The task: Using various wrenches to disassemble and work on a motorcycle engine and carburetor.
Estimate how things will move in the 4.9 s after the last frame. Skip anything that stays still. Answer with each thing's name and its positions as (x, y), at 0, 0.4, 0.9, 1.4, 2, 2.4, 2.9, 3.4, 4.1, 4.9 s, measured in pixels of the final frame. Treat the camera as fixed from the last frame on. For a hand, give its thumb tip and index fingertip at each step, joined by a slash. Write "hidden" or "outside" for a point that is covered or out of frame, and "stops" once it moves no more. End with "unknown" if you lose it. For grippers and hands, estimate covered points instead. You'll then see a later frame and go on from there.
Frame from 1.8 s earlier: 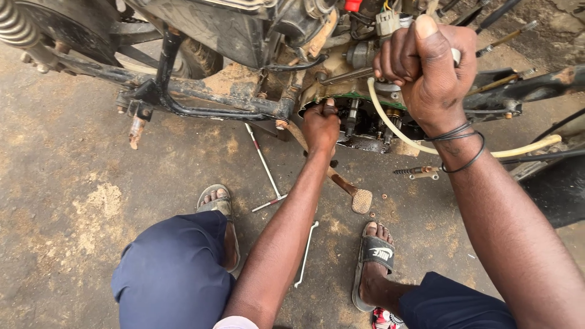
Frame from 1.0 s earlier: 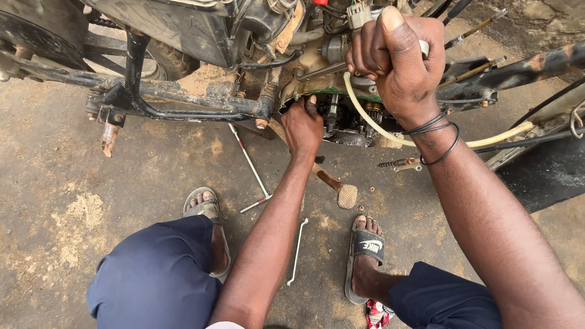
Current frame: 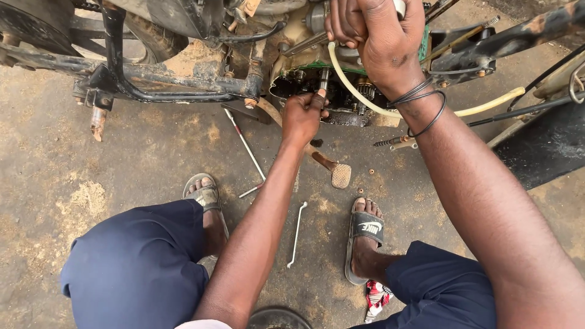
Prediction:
long steel socket wrench: (324, 37) (323, 35) (326, 34) (330, 32) (338, 40) (342, 44) (342, 47) (345, 31) (340, 29) (334, 16)
left hand: (323, 95)/(324, 104) (328, 95)/(320, 99) (328, 91)/(326, 104) (321, 115)/(327, 116) (329, 100)/(335, 106) (330, 99)/(338, 109) (332, 101)/(337, 109) (342, 118)/(336, 121) (296, 214)/(301, 182) (329, 213)/(322, 185)
right hand: outside/(366, 39) outside/(373, 32) outside/(375, 37) outside/(382, 34) outside/(406, 49) (424, 0)/(409, 52) (423, 8)/(408, 54) outside/(406, 39) outside/(377, 23) outside/(368, 17)

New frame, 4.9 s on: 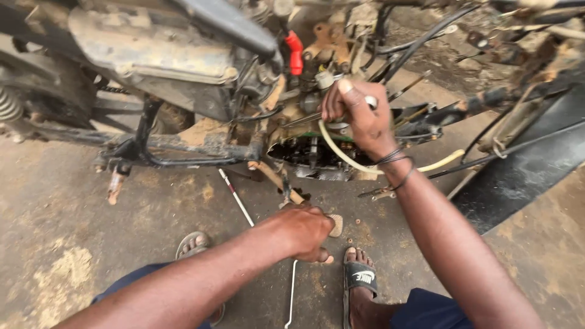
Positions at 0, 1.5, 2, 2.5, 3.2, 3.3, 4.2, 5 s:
long steel socket wrench: (319, 115) (316, 98) (313, 103) (311, 108) (344, 115) (346, 113) (344, 111) (319, 125)
right hand: (348, 82)/(342, 115) (351, 90)/(338, 123) (373, 106)/(359, 134) (356, 101)/(342, 120) (352, 106)/(338, 124) (355, 105)/(342, 124) (357, 103)/(343, 116) (358, 105)/(340, 127)

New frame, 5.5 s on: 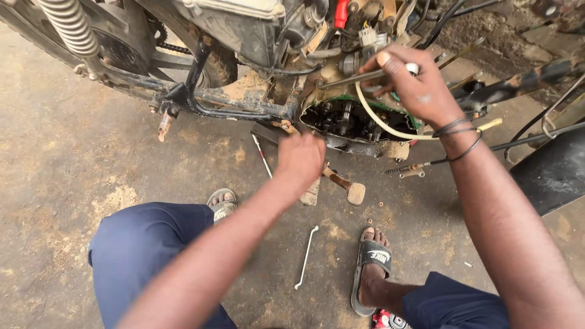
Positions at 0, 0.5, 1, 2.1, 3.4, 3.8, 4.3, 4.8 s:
long steel socket wrench: (367, 76) (366, 63) (349, 65) (348, 59) (351, 56) (350, 56) stops
left hand: (312, 153)/(307, 153) (342, 115)/(311, 84) (338, 126)/(305, 87) (298, 103)/(290, 90) (298, 90)/(291, 106) (298, 91)/(292, 107) (299, 85)/(291, 105) (297, 86)/(289, 105)
right hand: (384, 56)/(367, 69) (386, 32)/(383, 30) (414, 20)/(389, 36) (394, 18)/(378, 45) (397, 16)/(381, 46) (397, 14)/(381, 45) stops

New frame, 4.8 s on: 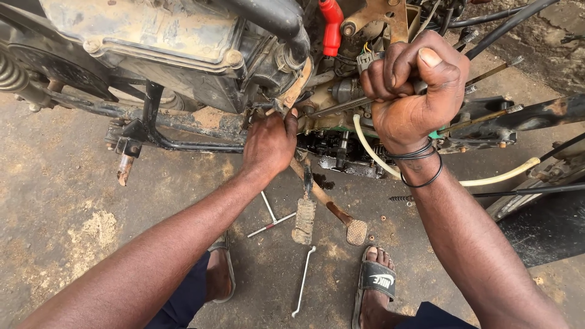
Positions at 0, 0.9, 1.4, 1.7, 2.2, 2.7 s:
right hand: (433, 56)/(407, 88) (443, 44)/(415, 80) (441, 47)/(413, 83) (442, 46)/(414, 82) (438, 51)/(411, 85) (440, 53)/(412, 87)

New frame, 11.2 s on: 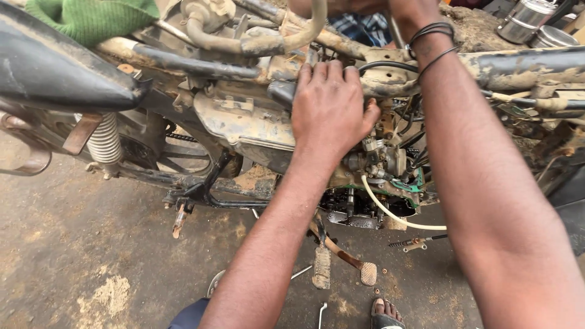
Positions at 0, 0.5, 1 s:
left hand: (373, 103)/(339, 81) (372, 99)/(337, 91) (361, 141)/(345, 148)

